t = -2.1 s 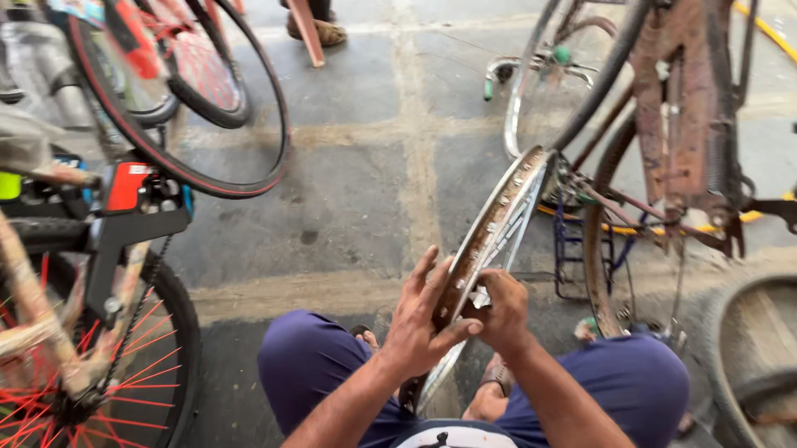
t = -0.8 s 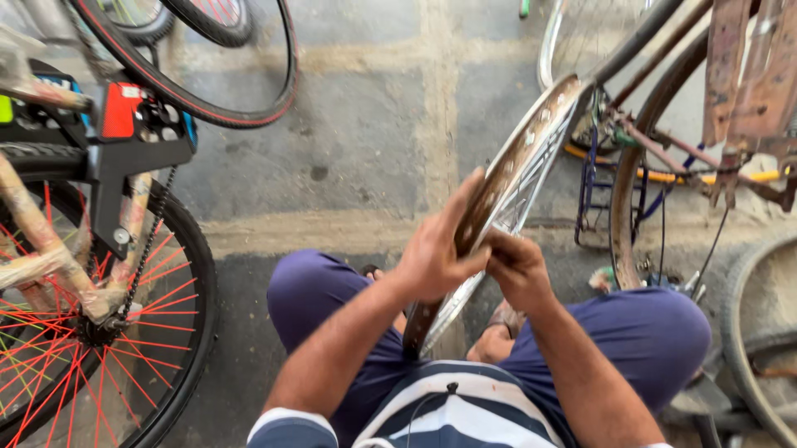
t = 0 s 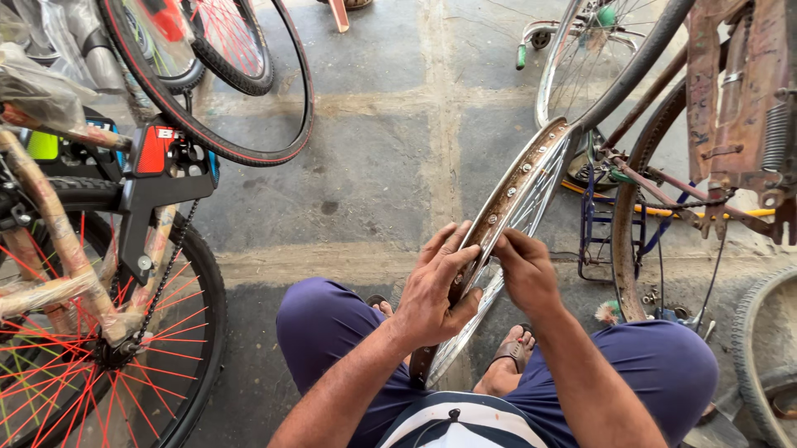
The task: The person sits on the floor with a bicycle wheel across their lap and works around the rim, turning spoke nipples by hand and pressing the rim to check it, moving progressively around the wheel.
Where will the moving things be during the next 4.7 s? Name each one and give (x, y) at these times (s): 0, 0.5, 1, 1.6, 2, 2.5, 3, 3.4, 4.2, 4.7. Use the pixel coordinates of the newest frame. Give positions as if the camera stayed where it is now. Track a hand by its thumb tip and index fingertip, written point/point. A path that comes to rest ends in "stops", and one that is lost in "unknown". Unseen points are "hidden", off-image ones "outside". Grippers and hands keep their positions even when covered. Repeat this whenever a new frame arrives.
rusty spoked bicycle wheel without tire: (502, 228) (504, 224) (521, 224) (510, 222) (512, 227) (515, 225) (519, 230) (520, 229) (513, 223) (512, 223)
small silver spoke wrench: (497, 258) (492, 264) (499, 265) (495, 270) (505, 273) (518, 277) (522, 281) (525, 283) (501, 272) (507, 273)
left hand: (476, 292)/(474, 246) (482, 288)/(474, 245) (489, 292)/(482, 249) (486, 295)/(480, 250) (502, 320)/(466, 233) (506, 322)/(474, 237) (509, 326)/(479, 240) (508, 322)/(481, 239) (504, 295)/(477, 210) (480, 295)/(471, 226)
right hand: (492, 252)/(480, 246) (482, 267)/(487, 248) (480, 268)/(486, 247) (481, 279)/(472, 258) (493, 281)/(492, 246) (493, 264)/(518, 253) (501, 264)/(498, 255) (501, 259)/(523, 258) (497, 273)/(494, 252) (498, 281)/(504, 264)

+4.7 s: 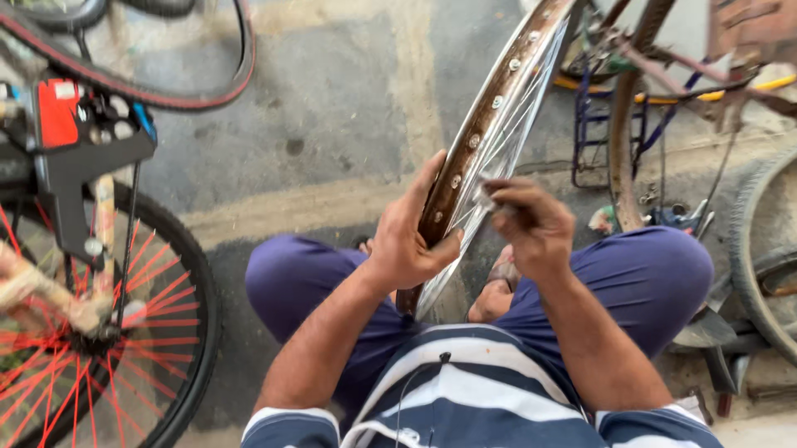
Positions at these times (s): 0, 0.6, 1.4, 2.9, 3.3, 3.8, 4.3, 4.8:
rusty spoked bicycle wheel without tire: (486, 143) (490, 163) (497, 146) (485, 150) (481, 156) stops
small silver spoke wrench: (487, 199) (468, 223) (450, 216) hidden hidden hidden (492, 204) (482, 205)
left hand: (455, 233)/(437, 153) (463, 265)/(431, 189) (453, 249)/(421, 179) (452, 237)/(420, 165) (456, 232)/(421, 162) (458, 233)/(424, 161) (479, 244)/(440, 169) (469, 245)/(432, 173)
right hand: (478, 209)/(483, 189) (451, 225)/(458, 200) (437, 208)/(438, 188) (446, 212)/(441, 191) (435, 214)/(422, 203) (455, 205)/(457, 185) (469, 198)/(480, 174) (464, 222)/(449, 210)

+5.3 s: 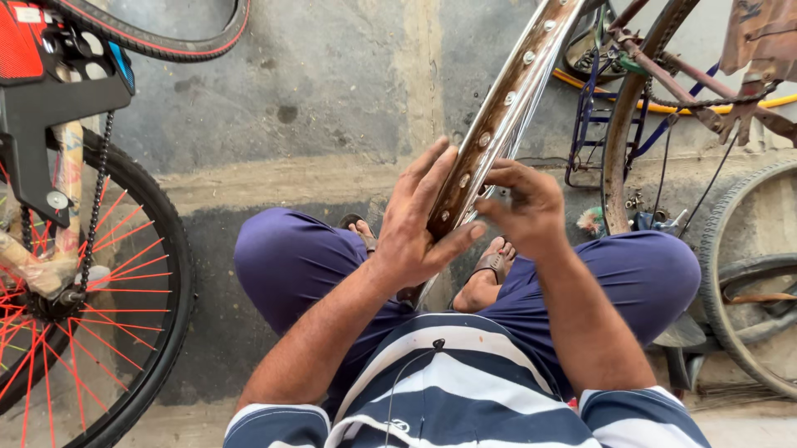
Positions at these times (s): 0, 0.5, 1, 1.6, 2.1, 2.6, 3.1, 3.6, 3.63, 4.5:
rusty spoked bicycle wheel without tire: (496, 131) (506, 141) (509, 136) (511, 133) (511, 133) (520, 130) (526, 132) (521, 132) (520, 133) (513, 130)
small silver spoke wrench: (487, 193) (501, 163) (473, 184) hidden hidden (482, 191) (489, 186) (497, 180) (495, 180) (495, 174)
left hand: (481, 229)/(448, 148) (473, 190)/(472, 137) (460, 221)/(451, 179) (468, 224)/(459, 182) (474, 223)/(461, 179) (479, 222)/(464, 175) (485, 220)/(474, 177) (482, 212)/(472, 165) stops
right hand: (471, 200)/(476, 182) (484, 179)/(496, 162) (471, 196)/(478, 173) (473, 179)/(459, 171) (459, 201)/(468, 163) (466, 202)/(478, 180) (470, 181)/(486, 157) (466, 185)/(481, 159) (467, 187)/(478, 162) (469, 184)/(471, 161)

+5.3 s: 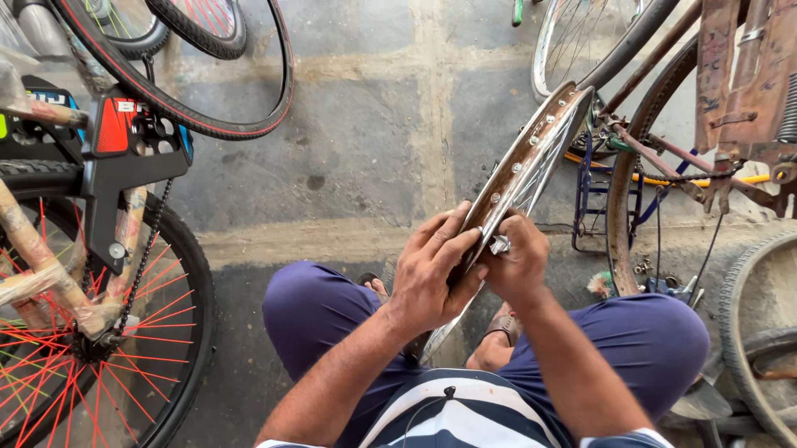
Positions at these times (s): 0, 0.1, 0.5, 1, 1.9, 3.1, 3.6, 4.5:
small silver spoke wrench: (499, 244) (505, 243) (505, 245) (505, 245) (504, 246) hidden (502, 269) hidden
left hand: (483, 266)/(474, 227) (483, 267)/(475, 226) (490, 268)/(482, 229) (490, 276)/(483, 237) (503, 276)/(491, 231) (485, 298)/(445, 240) (485, 302)/(456, 276) (490, 302)/(461, 285)
right hand: (486, 233)/(504, 224) (485, 242)/(490, 224) (494, 233)/(510, 210) (474, 251)/(471, 232) (481, 262)/(483, 235) (494, 260)/(483, 247) (481, 264)/(493, 246) (474, 279)/(466, 248)

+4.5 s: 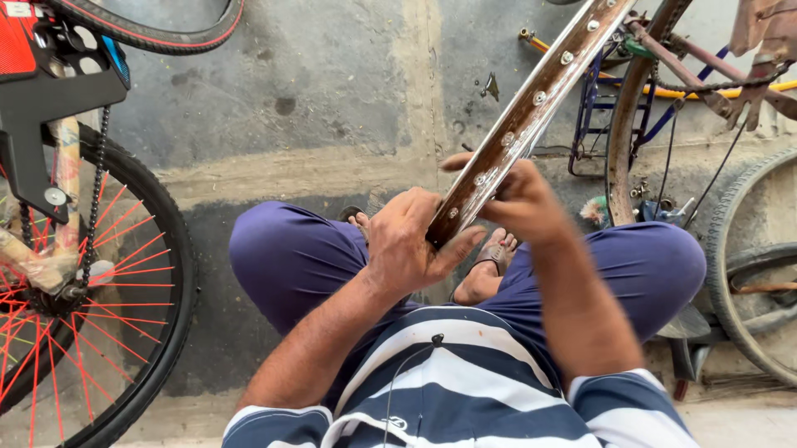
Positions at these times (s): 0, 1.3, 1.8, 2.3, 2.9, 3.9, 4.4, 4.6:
rusty spoked bicycle wheel without tire: (519, 128) (509, 142) (515, 124) (518, 134) (533, 130) (505, 118) (514, 118) (521, 125)
small silver spoke wrench: hidden hidden (506, 187) hidden hidden (504, 154) (486, 165) (477, 176)
left hand: (481, 234)/(448, 216) (485, 230)/(445, 219) (486, 222)/(449, 207) (488, 231)/(450, 216) (490, 233)/(449, 219) (490, 175)/(467, 131) (466, 210)/(443, 151) (467, 214)/(462, 163)
right hand: (463, 209)/(454, 173) (461, 172)/(469, 150) (480, 161)/(518, 166) (490, 196)/(479, 164) (466, 178)/(466, 162) (506, 169)/(517, 151) (477, 170)/(473, 155) (459, 172)/(466, 147)

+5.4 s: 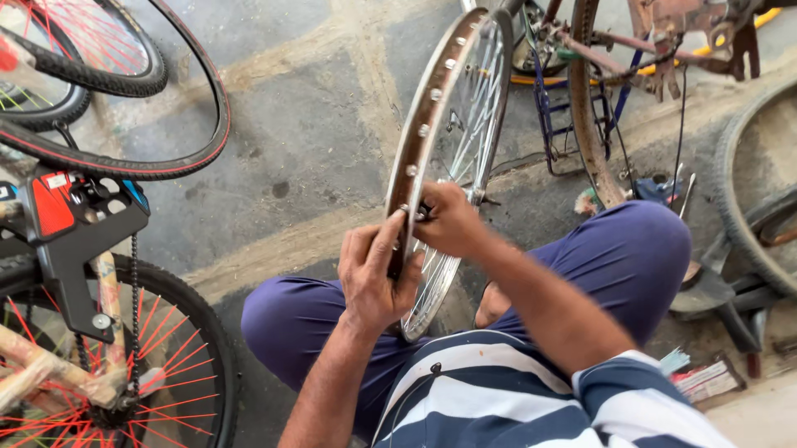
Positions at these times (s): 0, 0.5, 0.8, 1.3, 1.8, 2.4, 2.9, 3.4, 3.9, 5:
rusty spoked bicycle wheel without tire: (448, 162) (447, 172) (444, 166) (428, 151) (420, 158) (431, 155) (420, 148) (412, 150) (422, 156) (412, 160)
small silver spoke wrench: (422, 213) (421, 216) (424, 216) hidden hidden (451, 196) (444, 192) (437, 188) (438, 197) (445, 198)
left hand: (421, 252)/(399, 213) (419, 253)/(398, 214) (419, 253)/(401, 214) (427, 248)/(385, 205) (430, 249)/(387, 212) (431, 248)/(396, 211) (417, 223)/(381, 187) (403, 231)/(369, 194) (409, 242)/(376, 202) (416, 245)/(380, 204)
right hand: (401, 232)/(398, 212) (413, 231)/(415, 203) (415, 230)/(403, 211) (436, 218)/(426, 188) (431, 206)/(429, 178) (436, 212)/(431, 186) (406, 187)/(400, 166) (421, 185)/(420, 165) (424, 188)/(422, 164) (424, 209)/(426, 192)

